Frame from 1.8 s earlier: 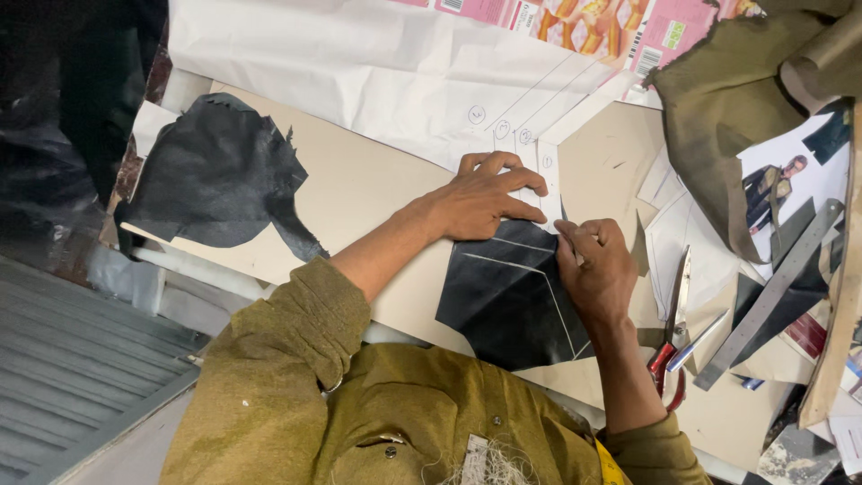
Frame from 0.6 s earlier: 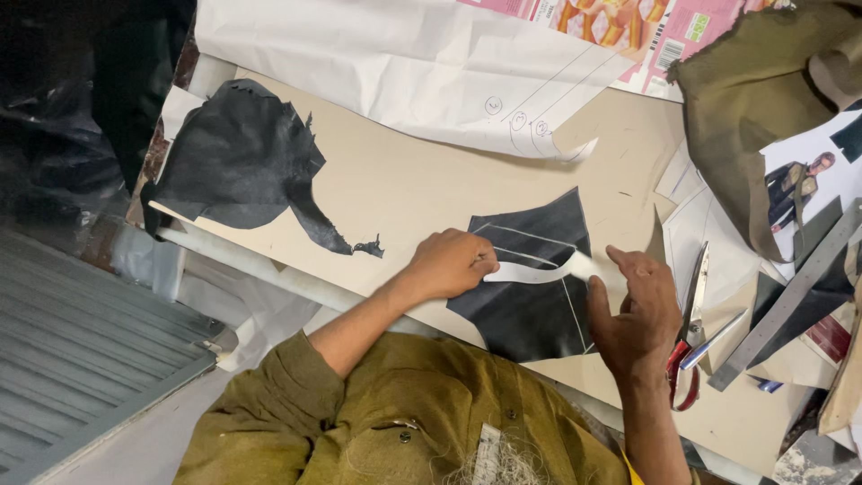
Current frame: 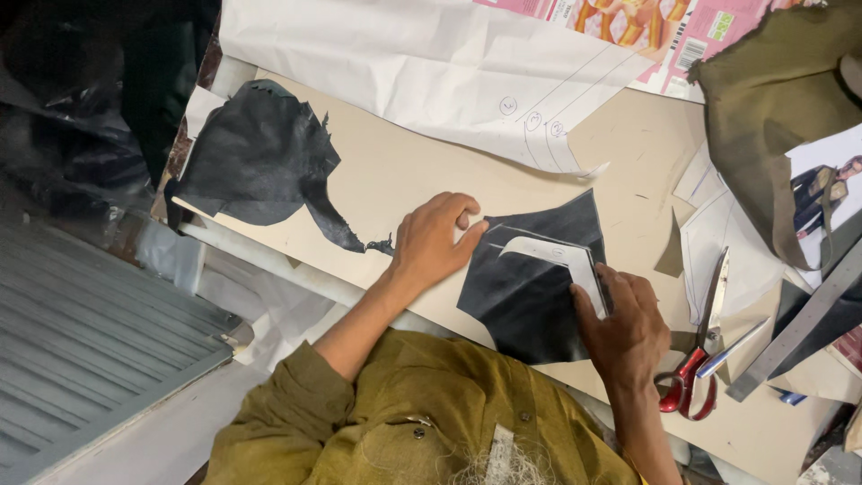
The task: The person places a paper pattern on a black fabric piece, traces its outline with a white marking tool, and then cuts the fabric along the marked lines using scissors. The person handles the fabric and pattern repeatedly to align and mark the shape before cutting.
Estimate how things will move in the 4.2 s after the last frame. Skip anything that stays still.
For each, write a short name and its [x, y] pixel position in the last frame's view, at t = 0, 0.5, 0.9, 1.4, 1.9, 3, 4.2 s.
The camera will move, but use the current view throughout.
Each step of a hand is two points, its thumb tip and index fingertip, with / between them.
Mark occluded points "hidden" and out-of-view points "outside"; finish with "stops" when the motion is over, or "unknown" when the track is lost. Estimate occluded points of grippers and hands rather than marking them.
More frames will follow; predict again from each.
white angled paper pattern strip: [572, 256] [580, 257] [582, 257] [579, 256] [582, 254] [579, 262] [541, 235]
left hand: [488, 232]/[476, 220] [504, 241]/[492, 248] [505, 243]/[492, 249] [503, 243]/[489, 253] [507, 243]/[492, 251] [503, 243]/[490, 251] [534, 288]/[512, 234]
right hand: [574, 291]/[601, 270] [587, 296]/[602, 277] [587, 285]/[591, 265] [589, 281]/[592, 262] [586, 281]/[594, 261] [583, 278]/[589, 261] [557, 249]/[550, 226]

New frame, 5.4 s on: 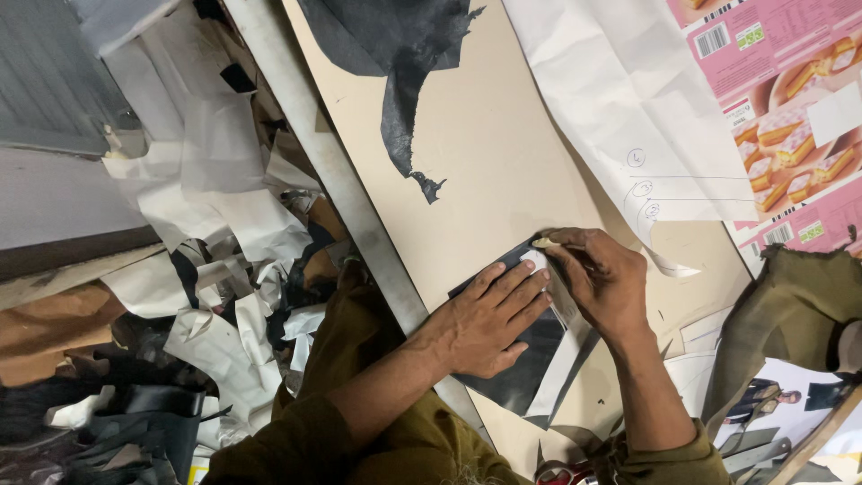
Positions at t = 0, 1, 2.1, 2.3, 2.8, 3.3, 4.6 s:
white angled paper pattern strip: [574, 323] [575, 332] [575, 328] [576, 327] [576, 329] [575, 331] [553, 375]
pale tailor's chalk: [544, 242] [537, 243] [554, 235] [546, 244] [552, 243] [564, 252] [555, 261]
right hand: [556, 251]/[556, 236] [554, 257]/[550, 244] [581, 248]/[565, 236] [577, 255]/[561, 246] [566, 253]/[565, 240] [572, 260]/[581, 242] [558, 271]/[569, 258]

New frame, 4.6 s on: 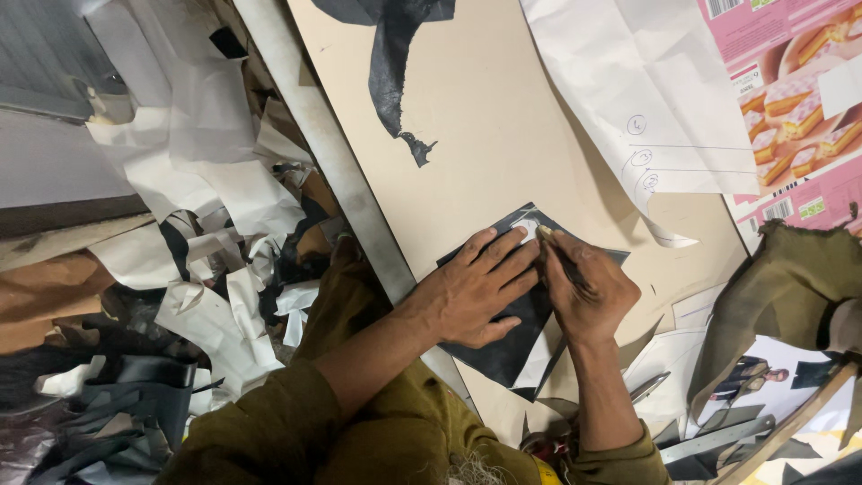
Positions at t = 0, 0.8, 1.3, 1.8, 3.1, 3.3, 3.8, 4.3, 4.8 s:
white angled paper pattern strip: [543, 348] [687, 386] [662, 448] [664, 412] [646, 387] [655, 385] [665, 381] [720, 414] [741, 401]
pale tailor's chalk: [545, 230] [739, 396] [714, 353] [691, 314] hidden hidden hidden hidden [621, 419]
left hand: [513, 324]/[528, 271] [511, 335]/[548, 288] [512, 340]/[549, 294] [514, 335]/[552, 288] [515, 320]/[557, 281] [513, 327]/[558, 284] [518, 328]/[558, 287] [488, 290]/[469, 264] [494, 304]/[496, 278]
right hand: [549, 241]/[560, 227] [603, 324]/[621, 313] [556, 256]/[554, 234] [593, 260]/[610, 241] [529, 398]/[533, 397] [536, 401]/[539, 400] [525, 361]/[523, 373] [590, 405]/[593, 409] [543, 371]/[560, 361]

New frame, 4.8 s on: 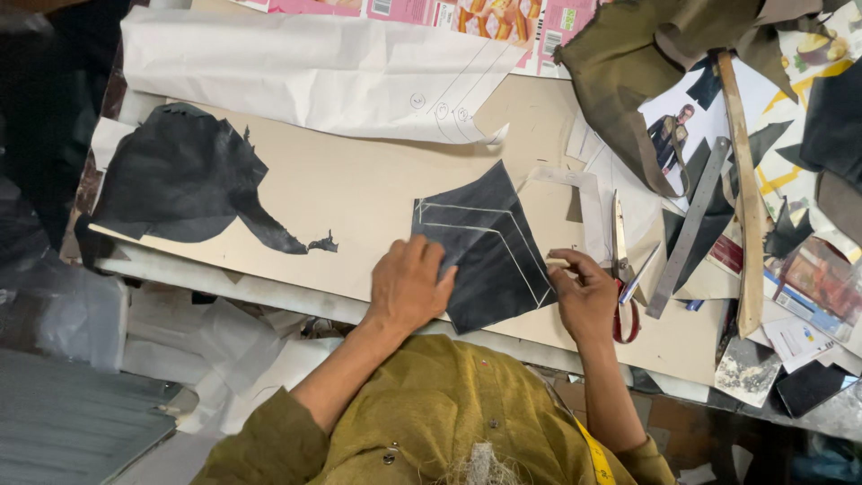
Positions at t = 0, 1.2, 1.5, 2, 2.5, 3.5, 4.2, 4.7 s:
black fabric piece with chalk lines: [482, 249] [485, 252] [471, 235] [497, 220] [494, 244] [485, 259] [486, 254] [441, 262]
pale tailor's chalk: [556, 263] [566, 245] [649, 220] stops
red-handled scissors: [621, 267] [621, 267] [621, 267] [649, 255] [560, 385] [536, 347] [539, 362] [534, 353]
left hand: [456, 274]/[439, 259] [493, 287]/[501, 249] [486, 323]/[499, 292] [502, 299]/[497, 298] [510, 318]/[510, 315] [505, 328]/[506, 325] [504, 329]/[503, 324] [449, 339]/[447, 334]
right hand: [554, 271]/[558, 252] [567, 253]/[580, 234] [616, 278]/[630, 272] [626, 309]/[632, 314] [540, 436]/[536, 459] [504, 379]/[493, 407] [523, 402]/[511, 431] [567, 396]/[567, 430]

